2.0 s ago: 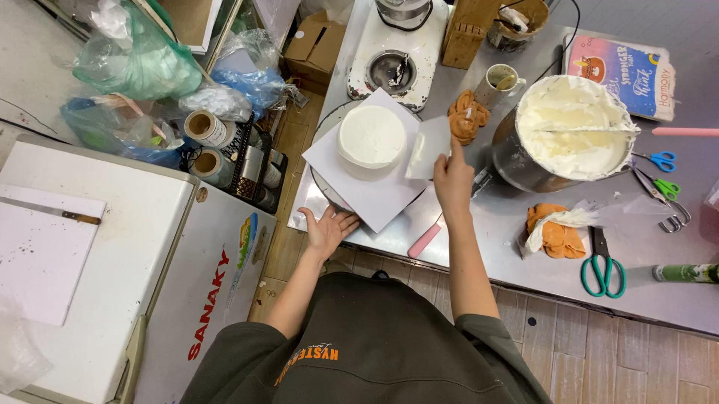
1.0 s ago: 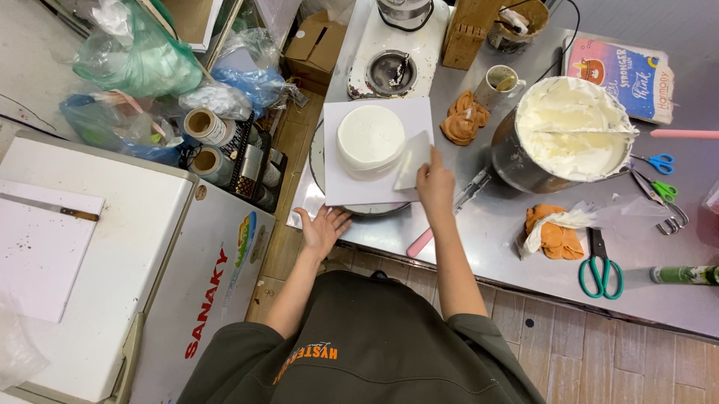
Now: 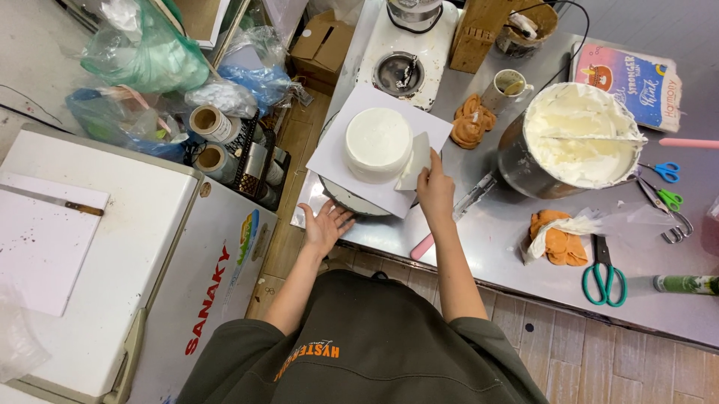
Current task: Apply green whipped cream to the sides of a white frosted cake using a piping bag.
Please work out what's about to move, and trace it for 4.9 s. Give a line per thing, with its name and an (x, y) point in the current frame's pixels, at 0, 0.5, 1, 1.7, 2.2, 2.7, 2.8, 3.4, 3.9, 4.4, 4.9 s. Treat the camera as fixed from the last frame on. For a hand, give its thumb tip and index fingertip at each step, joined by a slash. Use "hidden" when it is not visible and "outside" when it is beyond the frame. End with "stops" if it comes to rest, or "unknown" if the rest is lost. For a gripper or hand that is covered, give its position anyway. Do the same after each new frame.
white plastic cake scraper: (415, 162) (417, 160) (426, 153) (418, 162) (418, 160) (433, 153) (439, 154) (422, 165) (428, 162) (422, 161) (416, 160)
left hand: (299, 202)/(334, 200) (303, 202)/(342, 201) (305, 203)/(339, 203) (310, 202)/(347, 202) (318, 201)/(358, 203) (313, 202)/(353, 204) (311, 202)/(348, 204) (299, 209)/(344, 202) (295, 201)/(336, 196) (295, 205)/(336, 198) (309, 204)/(365, 207)
right hand: (425, 170)/(432, 147) (428, 169)/(436, 148) (438, 164)/(447, 142) (430, 171)/(438, 150) (429, 170)/(438, 149) (445, 165)/(455, 145) (452, 164)/(465, 143) (432, 175)/(445, 153) (438, 170)/(452, 150) (431, 169)/(447, 148) (425, 168)/(441, 148)

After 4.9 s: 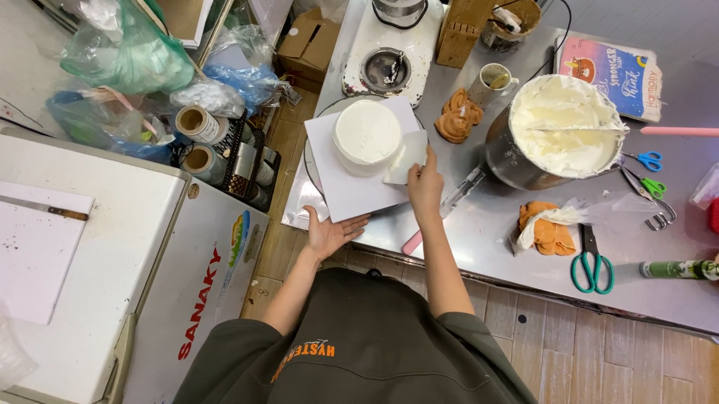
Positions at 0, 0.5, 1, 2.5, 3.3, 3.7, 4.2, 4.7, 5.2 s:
white plastic cake scraper: (407, 157) (436, 128) (400, 145) (397, 172) stops
left hand: (301, 204)/(357, 205) (285, 200)/(325, 195) (279, 200)/(317, 195) (304, 202)/(345, 201) (315, 203)/(352, 204) (315, 204)/(354, 208) (301, 200)/(339, 207) (274, 201)/(311, 181) (301, 199)/(337, 199)
right hand: (416, 165)/(430, 144) (442, 148)/(452, 142) (410, 176)/(406, 151) (404, 204)/(404, 177) (403, 203)/(403, 177) (402, 205)/(403, 179) stops

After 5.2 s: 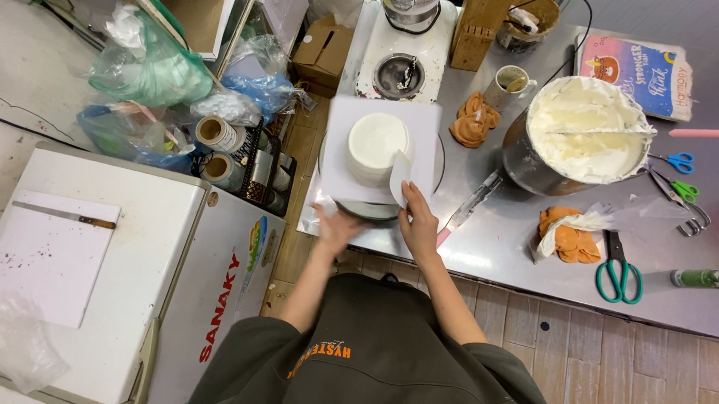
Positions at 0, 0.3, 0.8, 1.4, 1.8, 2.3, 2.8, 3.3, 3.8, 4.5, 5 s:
white plastic cake scraper: (400, 177) (414, 178) (495, 177) (444, 154) (457, 154) (413, 155) (402, 170) (407, 169) (403, 175) (409, 173) (409, 177)
left hand: (309, 203)/(345, 202) (291, 205)/(333, 190) (319, 214)/(366, 200) (303, 209)/(350, 201) (313, 208)/(360, 202) (317, 212)/(355, 211) (323, 215)/(364, 218) (315, 205)/(362, 202) (288, 200)/(327, 193) (322, 206)/(363, 210) (298, 206)/(336, 203)
right hand: (403, 208)/(405, 181) (417, 208)/(422, 189) (498, 212)/(473, 208) (451, 166)/(457, 168) (467, 167)/(477, 152) (424, 178)/(419, 153) (411, 198)/(407, 174) (413, 197)/(412, 176) (409, 203)/(408, 182) stops

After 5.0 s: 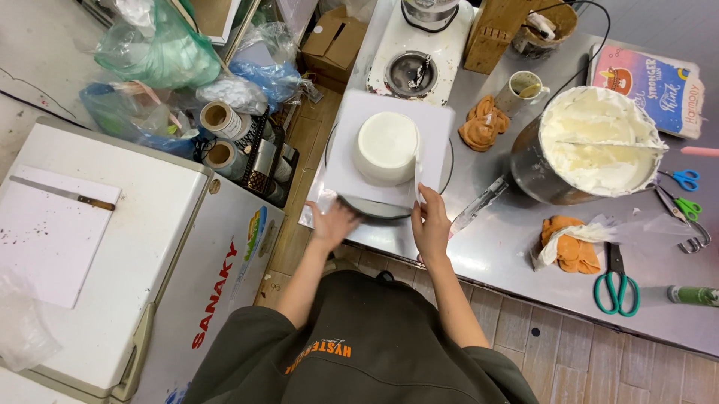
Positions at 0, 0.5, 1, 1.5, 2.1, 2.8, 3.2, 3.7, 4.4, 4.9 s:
white plastic cake scraper: (418, 177) (416, 178) (465, 157) (425, 127) (398, 146) (377, 127) (371, 125) (364, 121) (366, 113) (346, 120)
white frosted cake on square board: (386, 147) (390, 144) (390, 142) (399, 139) (400, 140) (394, 133) (398, 134) (393, 129) stops
round cake turntable: (389, 163) (390, 162) (388, 159) (392, 153) (394, 151) (385, 144) (390, 146) (383, 140) stops
left hand: (302, 200)/(340, 198) (293, 200)/(328, 191) (306, 199)/(347, 195) (300, 188)/(344, 186) (327, 162)/(358, 187) (287, 128)/(331, 144) (302, 139)/(344, 161) (288, 118)/(334, 137) (294, 139)/(339, 160) (298, 146)/(342, 169)
right hand: (416, 203)/(420, 184) (418, 204)/(420, 183) (474, 173)/(487, 166) (448, 152)/(439, 132) (407, 175)/(400, 148) (382, 152)/(375, 129) (373, 149)/(368, 129) (367, 144)/(361, 124) (380, 133)/(368, 115) (368, 134)/(352, 120)

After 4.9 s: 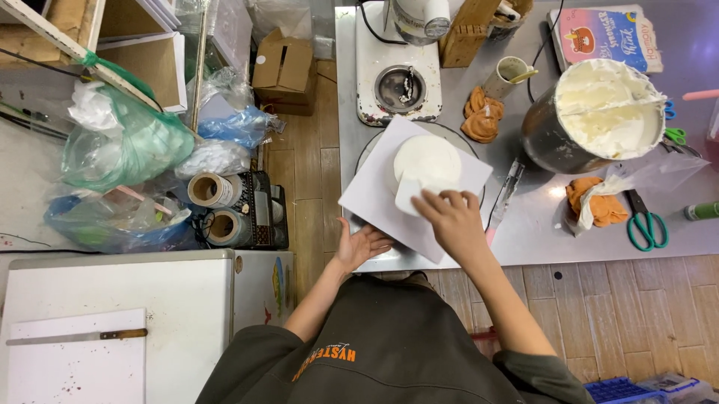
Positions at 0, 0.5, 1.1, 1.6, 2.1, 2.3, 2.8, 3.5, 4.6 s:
white plastic cake scraper: (411, 196) (457, 198) (461, 192) (452, 193) (461, 186) (461, 188) (461, 190) (443, 174) (427, 150)
left hand: (337, 217)/(381, 220) (351, 225)/(392, 230) (325, 197)/(365, 210) (308, 188)/(352, 183) (302, 195)/(339, 186) (315, 190)/(355, 193) (320, 197)/(359, 200) (313, 206)/(356, 204) (315, 224)/(351, 213)
right hand: (440, 204)/(418, 195) (470, 196)/(480, 188) (473, 188)/(484, 182) (465, 188)/(474, 182) (474, 180)/(486, 173) (475, 182)/(485, 174) (475, 184)/(486, 176) (454, 165)/(467, 153) (438, 137)/(444, 119)

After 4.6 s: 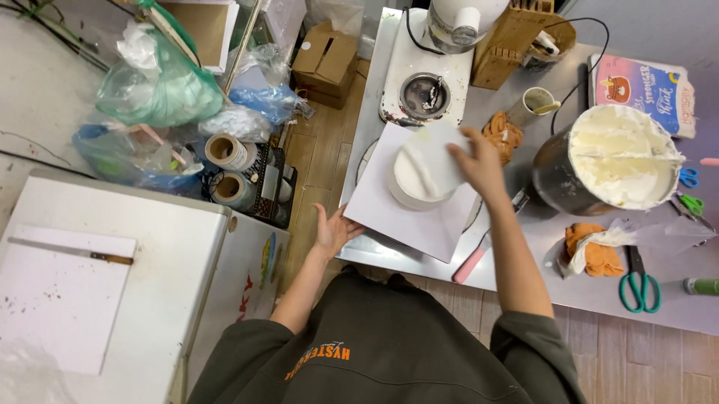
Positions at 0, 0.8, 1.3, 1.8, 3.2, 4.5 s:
white plastic cake scraper: (436, 157) (446, 199) (464, 199) (473, 202) (512, 173) (458, 211)
left hand: (313, 203)/(351, 203) (347, 243)/(385, 228) (314, 240)/(358, 228) (338, 233)/(376, 228) (327, 229)/(360, 217) (342, 227)/(377, 226)
right hand: (449, 146)/(460, 131) (464, 195)/(467, 181) (482, 193)/(485, 181) (494, 196)/(499, 185) (527, 180)/(533, 177) (464, 234)/(465, 215)

